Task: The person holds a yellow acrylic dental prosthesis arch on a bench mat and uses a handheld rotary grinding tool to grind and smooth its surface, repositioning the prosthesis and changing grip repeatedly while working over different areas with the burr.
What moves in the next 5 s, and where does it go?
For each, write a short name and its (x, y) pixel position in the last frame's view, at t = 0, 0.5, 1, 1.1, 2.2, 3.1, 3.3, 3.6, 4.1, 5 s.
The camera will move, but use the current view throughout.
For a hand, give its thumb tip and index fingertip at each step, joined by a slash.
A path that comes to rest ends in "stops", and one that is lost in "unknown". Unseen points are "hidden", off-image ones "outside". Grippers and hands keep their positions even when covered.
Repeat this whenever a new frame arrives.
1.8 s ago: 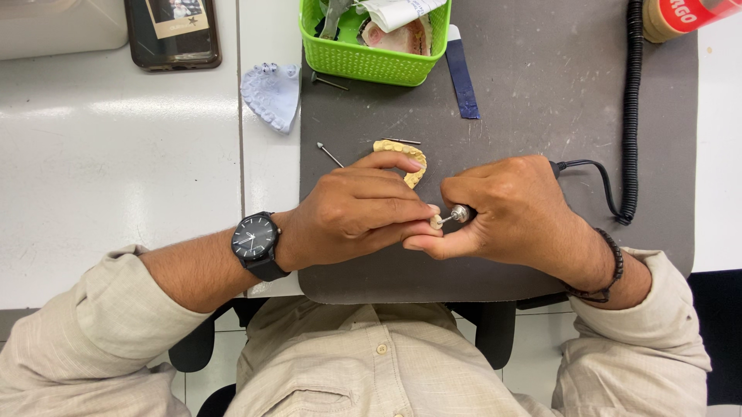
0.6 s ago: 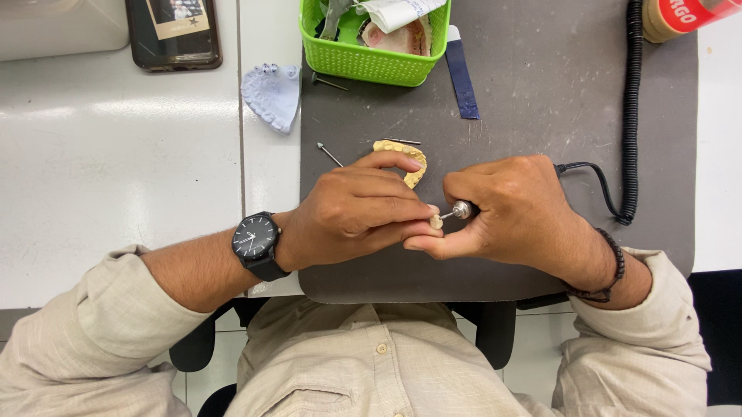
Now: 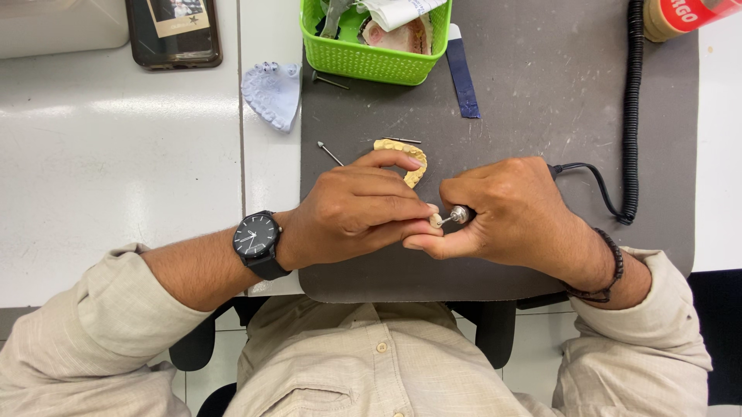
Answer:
handheld rotary grinding tool: (461, 214) (462, 213) (464, 214) (464, 218) (490, 192) (454, 177) (450, 180) (449, 182) (450, 199) (518, 199)
small ivory dental crown: (436, 220) (435, 218) (437, 221) (437, 221) (424, 185) (401, 157) (399, 163) (396, 165) hidden hidden
yellow dental arch model: (412, 155) (412, 155) (412, 155) (412, 155) (412, 155) (412, 174) (411, 177) (410, 179) (408, 189) (423, 201)
left hand: (426, 235)/(429, 216) (426, 233)/(428, 214) (426, 236)/(432, 218) (426, 235)/(433, 217) (421, 201)/(415, 189) (395, 170)/(380, 160) (394, 174)/(382, 159) (392, 179)/(388, 160) (397, 198)/(388, 172) (407, 337)/(363, 309)
right hand: (413, 246)/(470, 217) (413, 244)/(466, 218) (414, 245)/(474, 218) (414, 244)/(480, 219) (439, 189)/(437, 176) (417, 193)/(417, 156) (416, 199)/(413, 160) (416, 201)/(410, 161) (416, 213)/(415, 171) (462, 206)/(466, 170)

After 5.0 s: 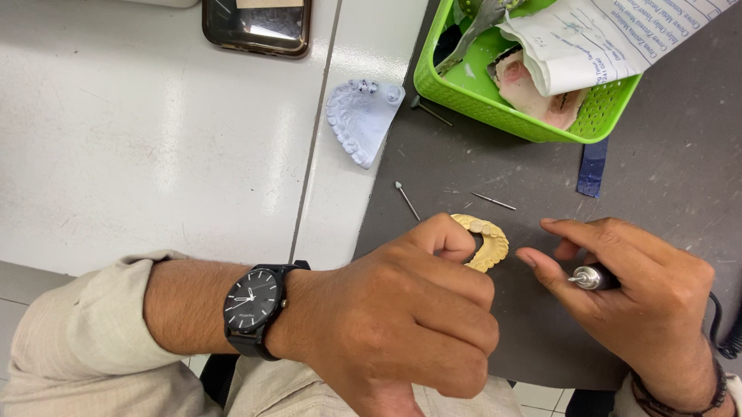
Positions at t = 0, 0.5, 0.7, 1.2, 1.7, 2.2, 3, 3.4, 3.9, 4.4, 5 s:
handheld rotary grinding tool: (594, 277) (554, 274) (534, 277) (518, 294) (523, 306) (519, 303) (509, 295) (529, 311) (545, 341) (557, 338) (527, 304)
small ivory dental crown: hidden hidden (476, 229) (463, 244) (463, 252) (462, 248) (456, 244) (481, 260) (486, 291) (493, 298) (498, 324)
yellow dental arch model: (490, 237) (492, 241) (486, 247) (477, 257) (480, 264) (481, 262) (474, 265) (487, 261) stops
left hand: outside/(429, 376) (494, 341)/(452, 288) (460, 261)/(465, 227) (431, 258)/(448, 243) (430, 265)/(432, 259) (431, 261)/(430, 255) (445, 258)/(449, 244) (462, 274)/(478, 259) (476, 308)/(477, 290) (483, 317)/(483, 302) (483, 338)/(493, 327)
right hand: (529, 256)/(550, 226) (503, 257)/(524, 234) (493, 256)/(511, 244) (479, 273)/(499, 261) (480, 284)/(499, 272) (477, 282)/(500, 271) (473, 275)/(491, 260) (480, 275)/(497, 261) (495, 292)/(503, 283) (486, 332)/(543, 318) (457, 331)/(530, 306)

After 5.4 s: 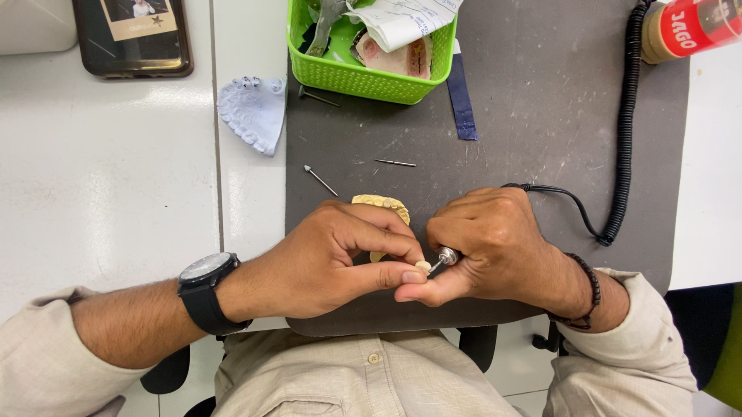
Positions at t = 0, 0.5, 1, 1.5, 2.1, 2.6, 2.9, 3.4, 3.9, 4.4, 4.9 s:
handheld rotary grinding tool: (449, 256) (450, 257) (449, 261) (448, 260) (450, 266) (450, 267) (451, 267) (453, 271) (450, 274) (450, 268) (452, 266)
small ivory dental crown: (423, 266) (424, 271) (424, 271) (424, 272) (425, 277) (425, 279) stops
right hand: (397, 297)/(451, 257) (398, 294)/(451, 258) (398, 301)/(450, 263) (398, 302)/(451, 263) (396, 305)/(450, 269) (400, 306)/(452, 269) (401, 305)/(458, 269) (399, 307)/(455, 272) stops

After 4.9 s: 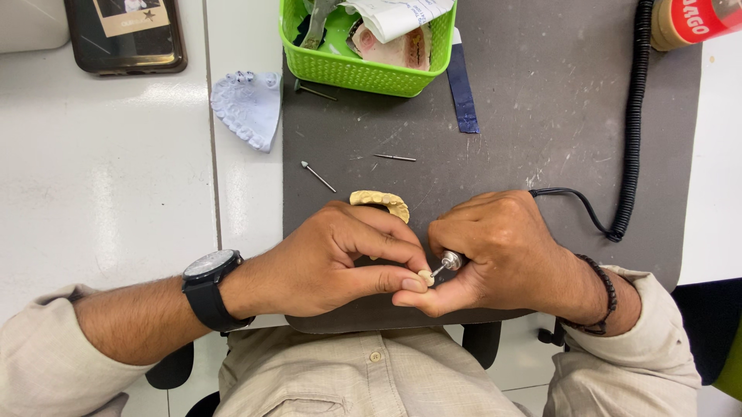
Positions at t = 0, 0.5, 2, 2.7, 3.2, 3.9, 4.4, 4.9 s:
handheld rotary grinding tool: (453, 259) (451, 266) (504, 278) (502, 291) (455, 253) stops
small ivory dental crown: (425, 277) (426, 275) (420, 254) (418, 267) (427, 268) stops
left hand: (409, 288)/(421, 277) (410, 287)/(422, 276) (397, 269)/(412, 245) (398, 274)/(410, 255) (414, 278)/(424, 270) stops
right hand: (400, 300)/(451, 265) (400, 299)/(452, 267) (429, 253)/(434, 243) (420, 268)/(428, 252) (397, 289)/(458, 250) (395, 298)/(458, 259) stops

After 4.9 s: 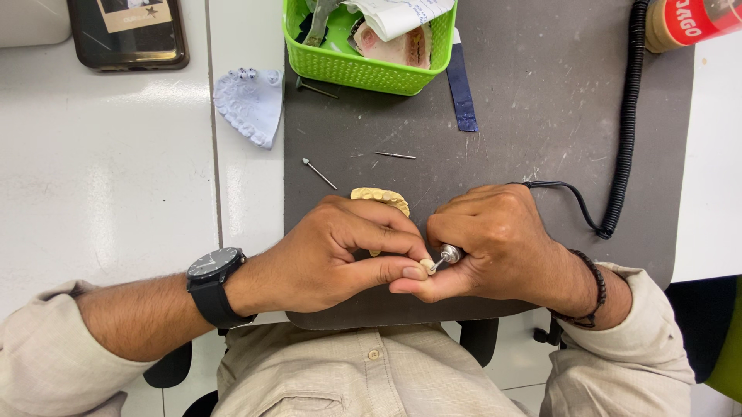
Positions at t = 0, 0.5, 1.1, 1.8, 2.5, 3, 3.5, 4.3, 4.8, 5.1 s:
handheld rotary grinding tool: (451, 254) (452, 255) (471, 201) (471, 216) (476, 223) (452, 214) (450, 218) stops
small ivory dental crown: (428, 266) (427, 263) (402, 184) (413, 204) (418, 215) (425, 226) stops
left hand: (413, 274)/(424, 267) (413, 270)/(424, 264) (395, 194)/(395, 189) (401, 211)/(411, 206) (406, 223)/(417, 220) (406, 232)/(423, 229) stops
right hand: (395, 290)/(453, 258) (396, 286)/(453, 258) (419, 200)/(425, 171) (415, 215)/(423, 192) (416, 232)/(438, 203) (397, 250)/(457, 214) (397, 251)/(455, 220) (397, 249)/(454, 223) stops

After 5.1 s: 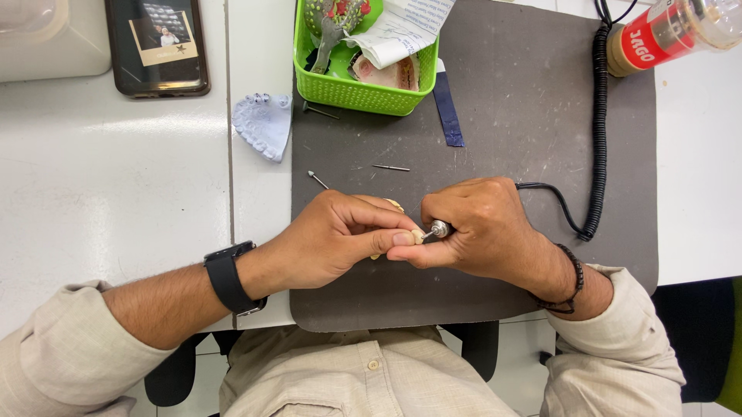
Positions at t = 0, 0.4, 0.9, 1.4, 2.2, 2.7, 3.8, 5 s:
handheld rotary grinding tool: (441, 229) (463, 225) (469, 234) (462, 241) (467, 241) (470, 246) (426, 227) (424, 244)
small ivory dental crown: (417, 235) (409, 215) (405, 211) (406, 219) (406, 225) (403, 221) (373, 207) (372, 209)
yellow dental arch model: (394, 206) (394, 206) (394, 206) (394, 206) (394, 206) (394, 206) (390, 227) (388, 228)
left hand: (397, 240)/(416, 237) (396, 224)/(406, 218) (394, 222)/(403, 215) (395, 230)/(404, 224) (393, 236)/(403, 229) (392, 231)/(402, 223) (367, 219)/(368, 209) (368, 222)/(366, 210)
right hand: (394, 256)/(441, 234) (404, 236)/(432, 215) (412, 219)/(416, 195) (409, 229)/(410, 205) (411, 234)/(411, 197) (411, 230)/(420, 214) (405, 244)/(398, 208) (399, 248)/(396, 223)

